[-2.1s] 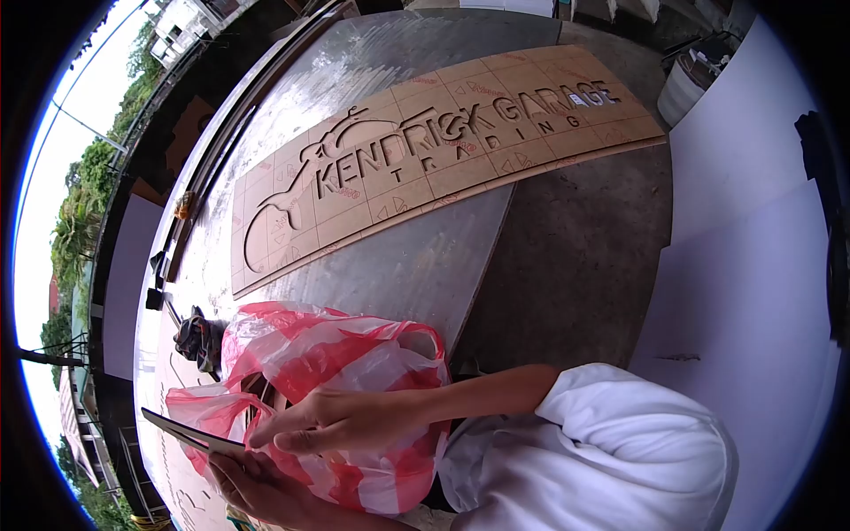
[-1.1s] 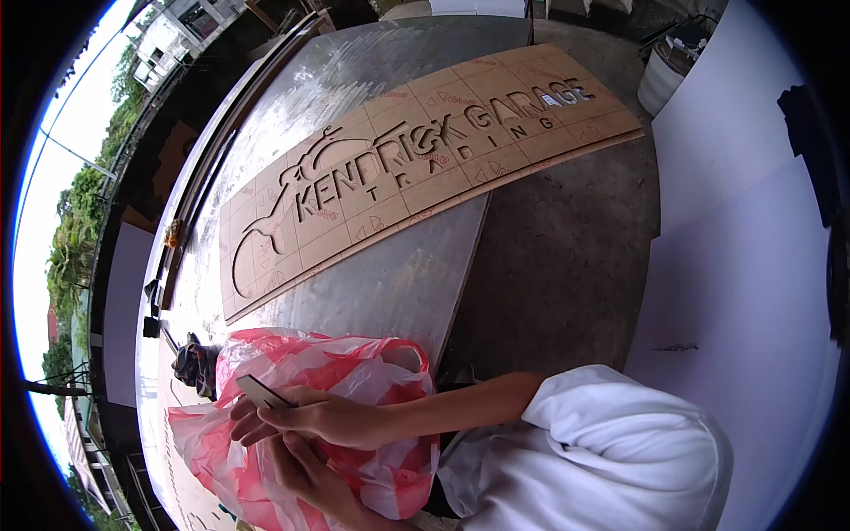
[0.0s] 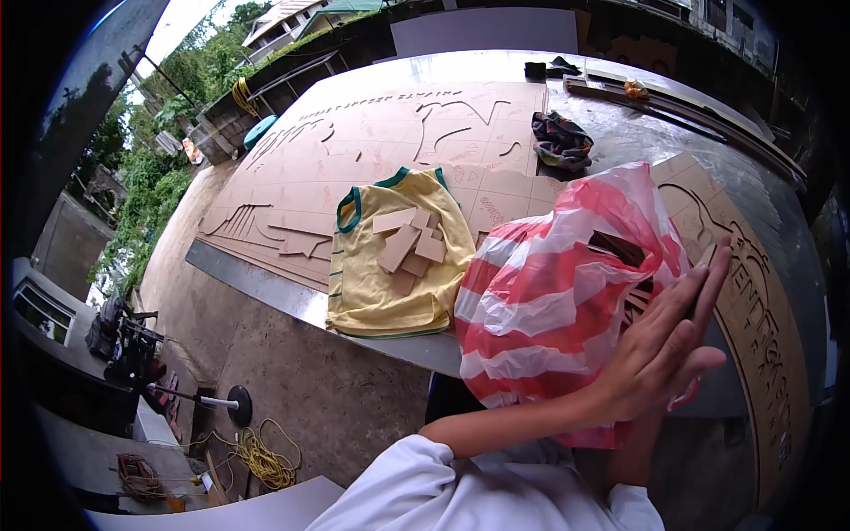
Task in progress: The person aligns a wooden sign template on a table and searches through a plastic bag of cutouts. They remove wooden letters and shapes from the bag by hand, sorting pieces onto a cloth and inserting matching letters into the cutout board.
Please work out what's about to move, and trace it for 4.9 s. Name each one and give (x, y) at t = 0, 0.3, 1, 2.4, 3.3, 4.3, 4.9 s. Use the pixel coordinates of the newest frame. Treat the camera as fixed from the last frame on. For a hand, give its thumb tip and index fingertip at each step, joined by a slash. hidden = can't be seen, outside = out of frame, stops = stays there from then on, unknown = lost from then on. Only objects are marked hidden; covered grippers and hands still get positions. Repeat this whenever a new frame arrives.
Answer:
wooden letter A: (704, 272) (693, 309) (644, 260) (295, 243) (319, 206) stops
red and white striped plastic bag: (571, 305) (571, 305) (571, 305) (575, 320) (596, 330) (577, 295) (584, 318)
pair of long pointed wooden cutouts: hidden hidden hidden hidden hidden (637, 290) (646, 308)
left hand: (692, 336)/(696, 264) (667, 423)/(693, 361) (616, 213)/(680, 208) (262, 246)/(294, 221) (290, 246)/(270, 229) (635, 375)/(664, 335) (617, 296)/(629, 285)
right hand: (739, 322)/(711, 252) (749, 302)/(710, 247) (641, 413)/(643, 305) (637, 286)/(634, 281) (643, 311)/(653, 293) (655, 304)/(661, 298) (674, 337)/(679, 323)

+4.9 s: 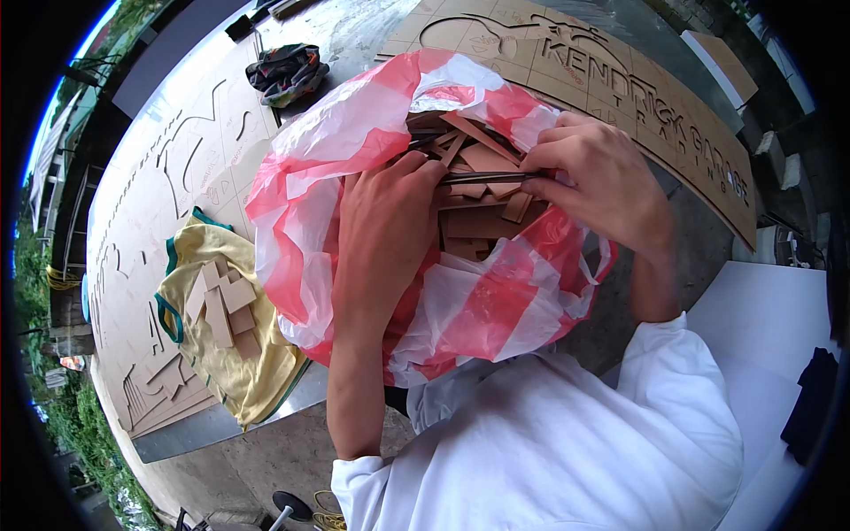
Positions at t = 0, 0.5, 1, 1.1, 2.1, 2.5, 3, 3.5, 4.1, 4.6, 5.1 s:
pair of long pointed wooden cutouts: (481, 177) (486, 175) (437, 56) (433, 67) (340, 78) (129, 142) (175, 133) (187, 110) (110, 88) hidden (204, 102)
gray cloth with colorful print: (287, 73) (287, 73) (287, 73) (287, 73) (287, 73) (287, 73) (280, 71) (240, 34) (217, 70) (190, 22) (267, 98)
left hand: (433, 191)/(439, 167) (439, 182)/(442, 163) (470, 8)/outside (454, 23)/(461, 19) (326, 91)/(350, 62) (102, 142)/(109, 134) (151, 126)/(161, 120) (199, 74)/(201, 75) (140, 78)/(135, 93) unknown
right hand: (543, 183)/(537, 162) (550, 190)/(550, 165) (558, 174)/(512, 122) (553, 179)/(509, 147) (500, 179)/(494, 162) outside (308, 81)/(296, 72) outside outside unknown

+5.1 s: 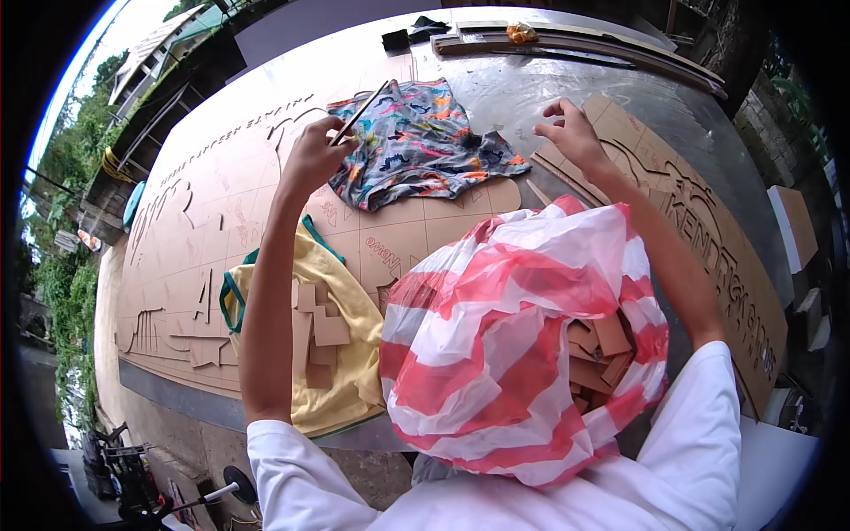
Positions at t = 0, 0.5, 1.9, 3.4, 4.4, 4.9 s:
red and white striped plastic bag: (523, 345) (523, 345) (503, 346) (514, 336) stops
pair of long pointed wooden cutouts: (359, 114) (402, 136) stops
wooden letter C: hidden hidden hidden (626, 375) (598, 336) (587, 321)
left hand: (356, 141)/(347, 135) (431, 150)/(411, 124) (474, 453)/(480, 434) (608, 391)/(608, 380) (542, 322)/(535, 280) (586, 326)/(580, 290)
right hand: (537, 129)/(547, 115) (676, 237)/(677, 227) (508, 399)/(525, 371) (583, 443)/(682, 355) (631, 366)/(632, 351) (639, 359)/(626, 354)

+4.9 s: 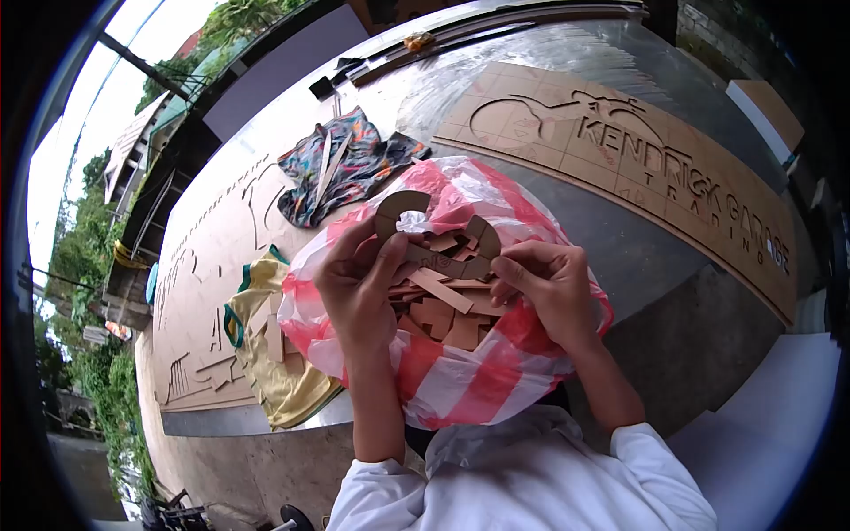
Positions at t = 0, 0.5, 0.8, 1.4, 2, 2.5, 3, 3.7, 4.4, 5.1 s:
wooden letter C: (436, 242) (263, 336) (202, 356) (211, 338) (211, 338) (211, 338) (211, 338) (211, 338) hidden hidden
thin wooden strip: hidden hidden hidden hidden (414, 279) (410, 322) (343, 367) (354, 370) hidden hidden
small wooden letter R: hidden hidden hidden hidden hidden hidden hidden hidden (477, 351) (541, 303)
left hand: (397, 236)/(389, 212) (223, 350)/(228, 344) (181, 346)/(188, 347) (196, 324)/(194, 326) (290, 423)/(262, 376) (382, 337)/(365, 309) (321, 380)/(309, 371) (334, 387)/(323, 377) (448, 350)/(448, 332) (528, 315)/(520, 318)
right hand: (498, 260)/(491, 262) (474, 277)/(480, 284) (434, 299)/(434, 274) (446, 289)/(439, 266) (448, 292)/(448, 280) (450, 319)/(451, 300) (417, 301)/(408, 280) (422, 300)/(420, 287) (491, 375)/(479, 346) (548, 321)/(547, 287)

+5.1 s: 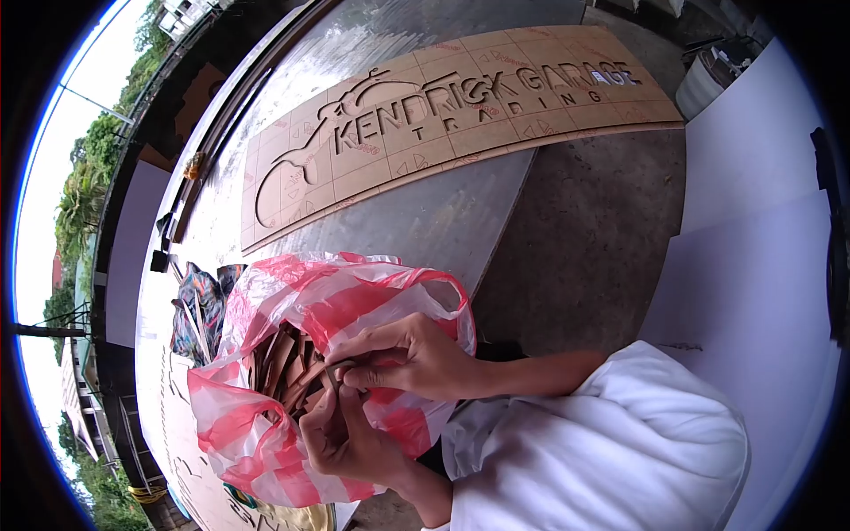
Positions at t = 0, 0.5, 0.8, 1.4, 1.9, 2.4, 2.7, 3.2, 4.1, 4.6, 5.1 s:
small wooden letter R: (340, 370) (408, 263) (460, 123) (453, 128) (458, 131) (476, 149) (498, 129) (582, 74) (582, 76) (533, 110) (376, 233)
left hand: (342, 384)/(339, 390) (370, 370)/(368, 366) (379, 369)/(377, 364) (380, 365)/(379, 364) (386, 371)/(388, 370) (389, 367)/(390, 367) (388, 366)/(393, 366) (388, 367)/(390, 366) (387, 364)/(389, 365) (397, 366)/(393, 367) (371, 458)/(362, 456)
right hand: (349, 385)/(330, 359) (414, 252)/(407, 246) (455, 117)/(458, 118) (454, 134)/(464, 131) (475, 132)/(480, 130) (488, 155)/(485, 148) (511, 137)/(508, 130) (591, 77)/(593, 75) (585, 76)/(586, 77) (556, 135)/(570, 117) (394, 226)/(395, 213)

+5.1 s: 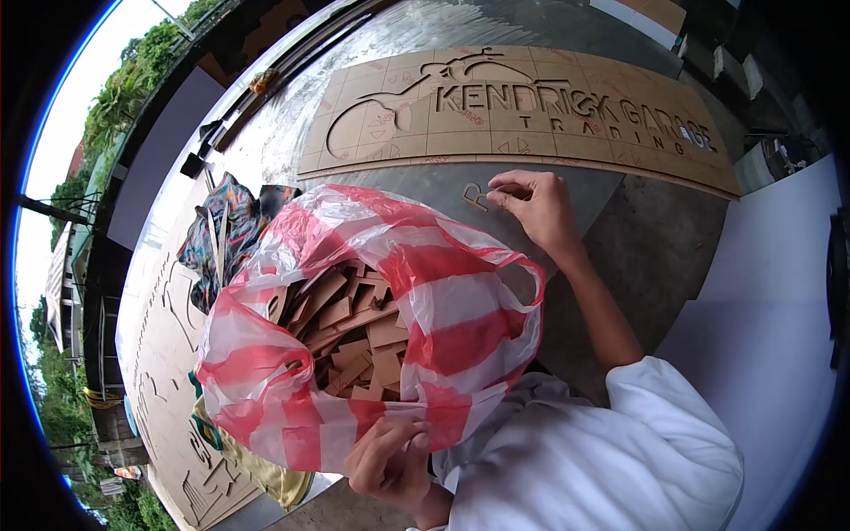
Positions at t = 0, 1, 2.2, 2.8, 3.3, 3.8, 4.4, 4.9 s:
red and white striped plastic bag: (365, 329) (364, 331) (340, 355) (346, 339) (362, 329) stops
small rectangular wooden piece: hidden (339, 324) (229, 432) hidden hidden hidden hidden hidden
wooden letter E: hidden hidden hidden (351, 325) (351, 307) (406, 354) (570, 211) (630, 201)
left hand: (426, 428)/(414, 425) (341, 348)/(332, 317) (219, 431)/(215, 424) (264, 448)/(237, 439) (323, 447)/(304, 445) (388, 401)/(368, 373) (628, 294)/(544, 196) (688, 310)/(663, 214)
right hand: (494, 197)/(498, 185) (386, 309)/(385, 296) (348, 340)/(334, 316) (411, 326)/(402, 307) (401, 283)/(399, 274) (448, 287)/(416, 259) (603, 263)/(546, 209) (660, 250)/(628, 208)

